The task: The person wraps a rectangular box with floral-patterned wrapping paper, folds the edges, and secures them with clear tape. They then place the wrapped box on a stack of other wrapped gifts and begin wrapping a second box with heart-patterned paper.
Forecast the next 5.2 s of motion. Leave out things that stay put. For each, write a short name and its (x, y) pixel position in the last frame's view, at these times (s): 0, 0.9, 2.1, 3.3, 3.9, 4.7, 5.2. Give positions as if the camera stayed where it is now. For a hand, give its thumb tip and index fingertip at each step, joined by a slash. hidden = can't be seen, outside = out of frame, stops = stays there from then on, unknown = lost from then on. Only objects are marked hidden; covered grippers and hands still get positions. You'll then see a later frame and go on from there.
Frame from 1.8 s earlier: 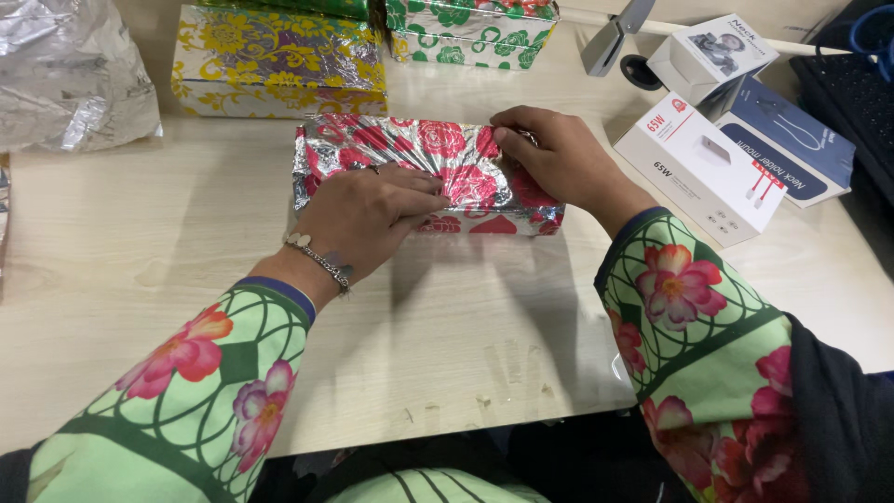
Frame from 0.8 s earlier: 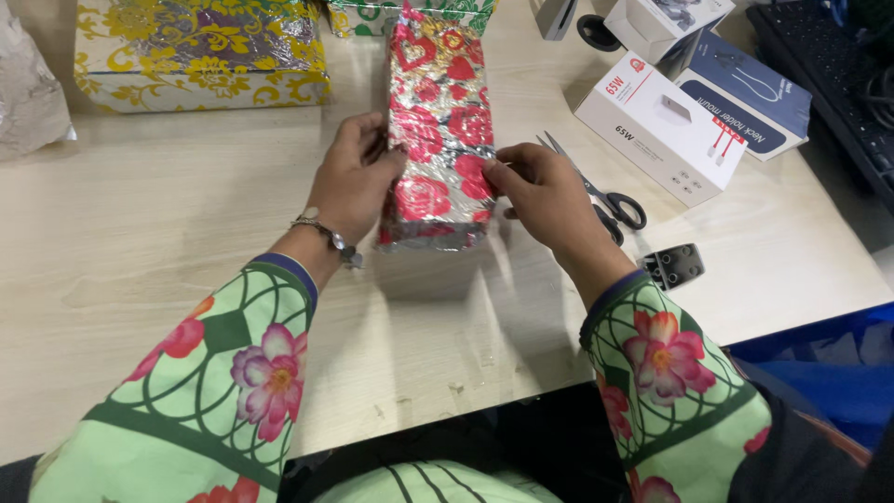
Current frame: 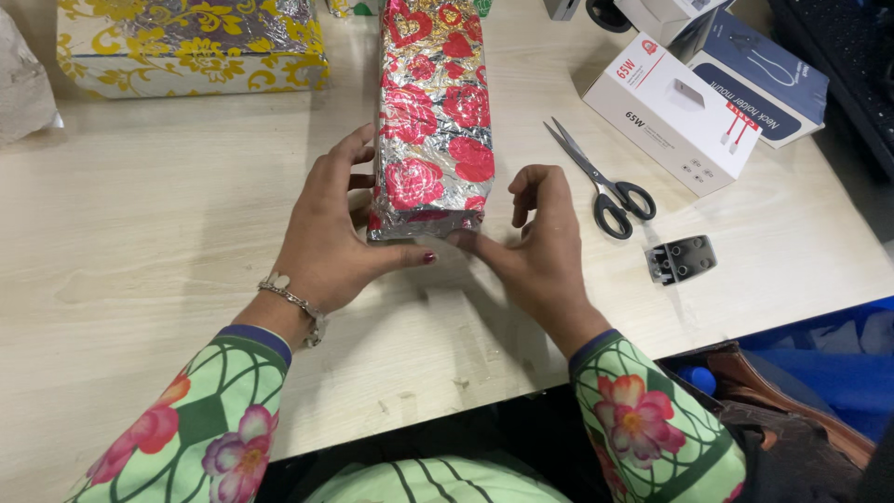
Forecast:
box wrapped in red rose and heart foil: (434, 119) (438, 112) (438, 118) (433, 115) (435, 111) (423, 91) (424, 89)
left hand: (436, 255)/(379, 122) (384, 213)/(371, 183) (447, 244)/(449, 241) (421, 163)/(367, 163) (407, 190)/(379, 179) (382, 155)/(363, 164) (385, 169)/(369, 167)
right hand: (450, 236)/(514, 188) (476, 216)/(511, 197) (485, 197)/(489, 185) (505, 155)/(507, 178) (458, 192)/(492, 173) (460, 160)/(486, 167) (466, 170)/(486, 167)

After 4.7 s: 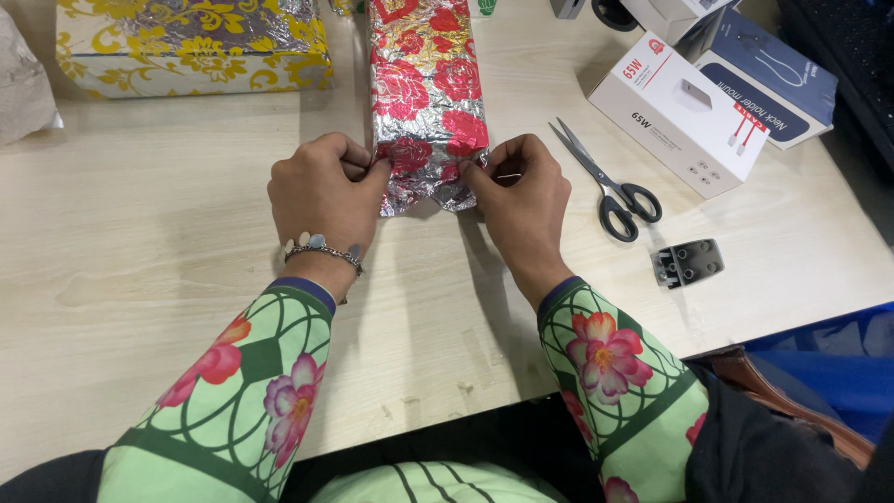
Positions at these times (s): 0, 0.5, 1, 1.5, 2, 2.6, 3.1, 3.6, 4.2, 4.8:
box wrapped in red rose and heart foil: (427, 95) (429, 93) (427, 95) (422, 90) (421, 85) (427, 80) (424, 80) stops
left hand: (386, 160)/(368, 168) (389, 173)/(373, 172) (411, 184)/(399, 178) (371, 183)/(400, 176) (408, 193)/(402, 183) (392, 174)/(402, 170) (396, 177)/(397, 174) (396, 171)/(395, 167) (392, 169)/(395, 170) (397, 163)/(385, 165)
right hand: (465, 164)/(491, 172) (470, 175)/(491, 171) (478, 180)/(493, 169) (470, 200)/(474, 171) (457, 195)/(451, 176) (458, 179)/(457, 165) (462, 176)/(458, 159) (452, 168)/(455, 145) (453, 173)/(456, 158) (456, 166)/(457, 151)

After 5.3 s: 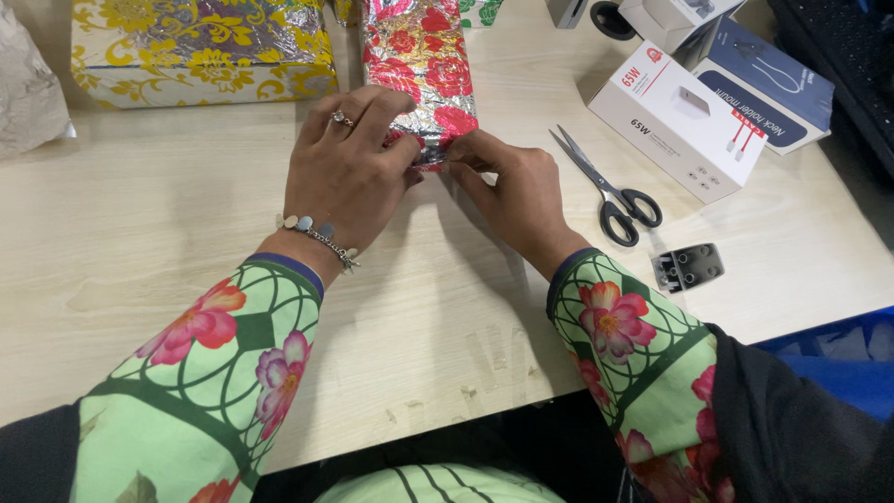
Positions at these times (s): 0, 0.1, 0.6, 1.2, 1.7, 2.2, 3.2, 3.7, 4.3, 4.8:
box wrapped in red rose and heart foil: (418, 82) (418, 82) (415, 80) (414, 81) (415, 82) (420, 96) (407, 141) (412, 155) (406, 144) (403, 141)
piece of clear tape: hidden hidden hidden hidden hidden (511, 346) (511, 346) (479, 294) (481, 308) (487, 321)
left hand: (420, 173)/(408, 155) (415, 178)/(406, 156) (409, 157)/(400, 155) (408, 151)/(400, 145) (412, 142)/(405, 127) (405, 134)/(396, 123) (400, 190)/(391, 183) stops
right hand: (454, 167)/(455, 154) (454, 165)/(455, 153) (450, 163)/(452, 149) (450, 161)/(453, 149) (470, 154)/(490, 125) (579, 185)/(585, 182) (496, 274)/(481, 259) (484, 292)/(475, 280) (492, 307)/(493, 300) (485, 313)/(482, 297)

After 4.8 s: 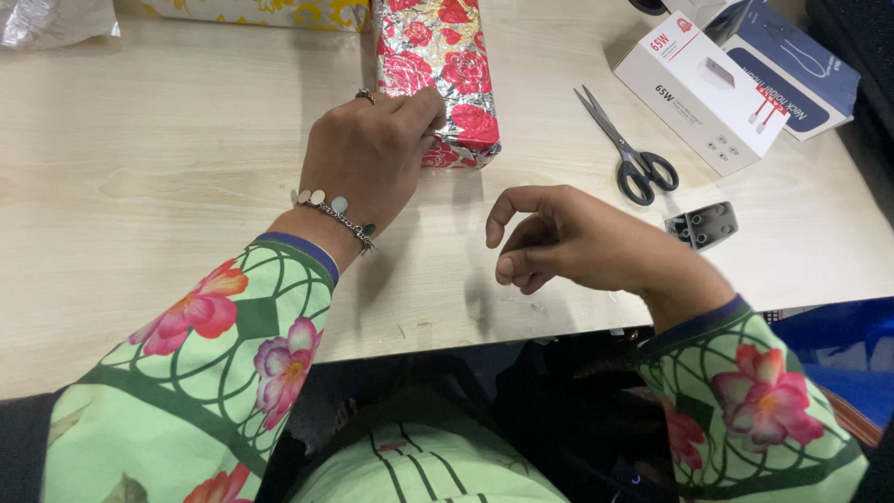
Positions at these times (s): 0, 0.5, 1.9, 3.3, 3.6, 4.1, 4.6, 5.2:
box wrapped in red rose and heart foil: (436, 75) (433, 74) (435, 77) (443, 90) (449, 92) (444, 144) (461, 113) (455, 108)
piece of clear tape: (499, 277) (465, 155) (452, 119) hidden hidden hidden hidden hidden
left hand: (426, 126)/(425, 123) (425, 128)/(425, 125) (423, 126)/(428, 124) (406, 73)/(364, 65) (464, 169)/(365, 74) (413, 190)/(464, 95) (438, 154)/(487, 140) (467, 183)/(454, 156)
right hand: (501, 263)/(499, 248) (475, 168)/(484, 135) (459, 123)/(478, 91) (502, 129)/(509, 91) (466, 169)/(475, 117) (558, 76)/(554, 68) (528, 139)/(534, 123) (519, 162)/(534, 142)

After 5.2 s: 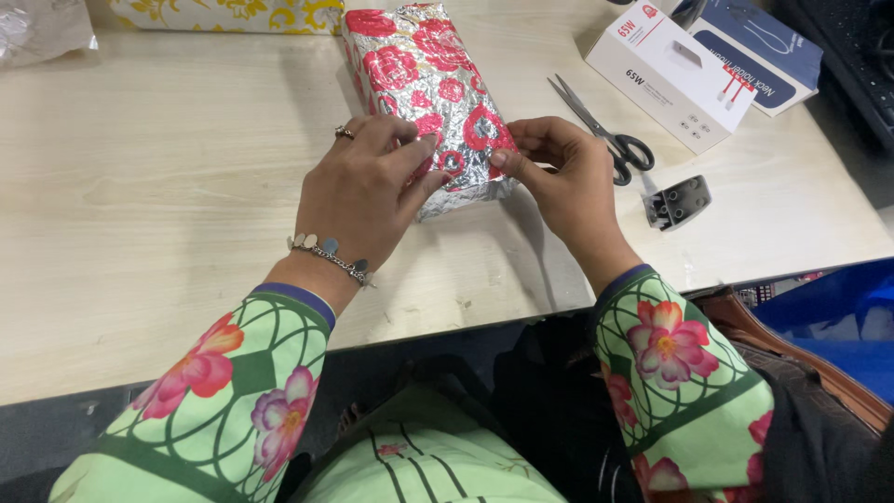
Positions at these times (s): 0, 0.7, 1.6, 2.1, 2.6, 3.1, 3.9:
box wrapped in red rose and heart foil: (426, 105) (465, 91) (440, 85) (452, 72) (456, 72) (451, 62) (450, 79)
left hand: (442, 180)/(427, 153) (426, 80)/(367, 25) outside (403, 46)/outside (417, 9)/outside outside outside
right hand: (495, 157)/(508, 135) (512, 78)/(517, 70) outside (542, 51)/(551, 3) (557, 10)/(551, 18) (557, 6)/(556, 1) (550, 5)/outside

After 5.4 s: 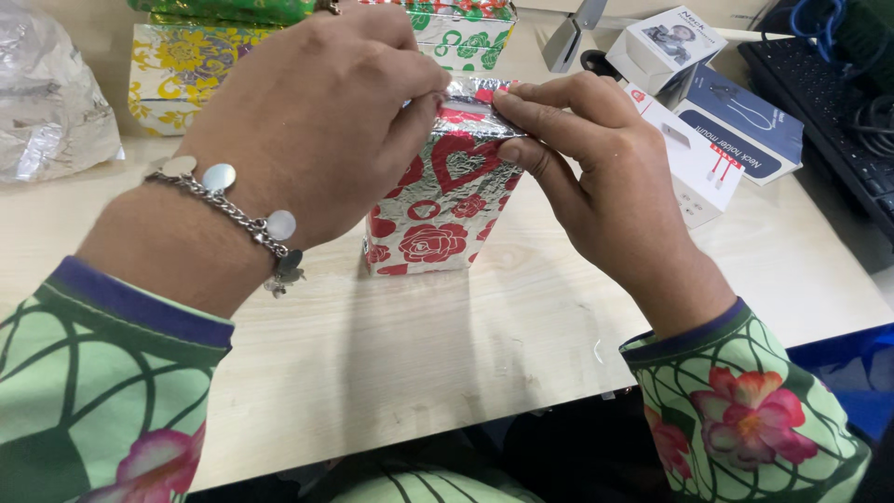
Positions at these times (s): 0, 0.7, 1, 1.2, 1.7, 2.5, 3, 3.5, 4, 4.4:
box wrapped in red rose and heart foil: (447, 175) (446, 163) (429, 161) (423, 164) (437, 173) (440, 172) (444, 176) (447, 176) (427, 185) (437, 185)
piece of clear tape: hidden hidden hidden hidden (577, 294) (567, 289) (566, 287) (590, 172) (490, 110) (474, 117)
left hand: (433, 105)/(423, 101) (426, 96)/(418, 106) (381, 98)/(353, 111) (390, 110)/(352, 127) (389, 118)/(360, 135) (411, 115)/(391, 131) (422, 117)/(403, 131) (444, 119)/(426, 122) (446, 138)/(432, 116) (443, 142)/(424, 125)
right hand: (502, 149)/(501, 108) (577, 110)/(574, 46) (598, 184)/(588, 181) (580, 246)/(579, 239) (572, 278)/(580, 272) (566, 279)/(571, 275) (568, 279)/(573, 281) (614, 158)/(595, 162) (507, 91)/(517, 95) (486, 103)/(484, 101)

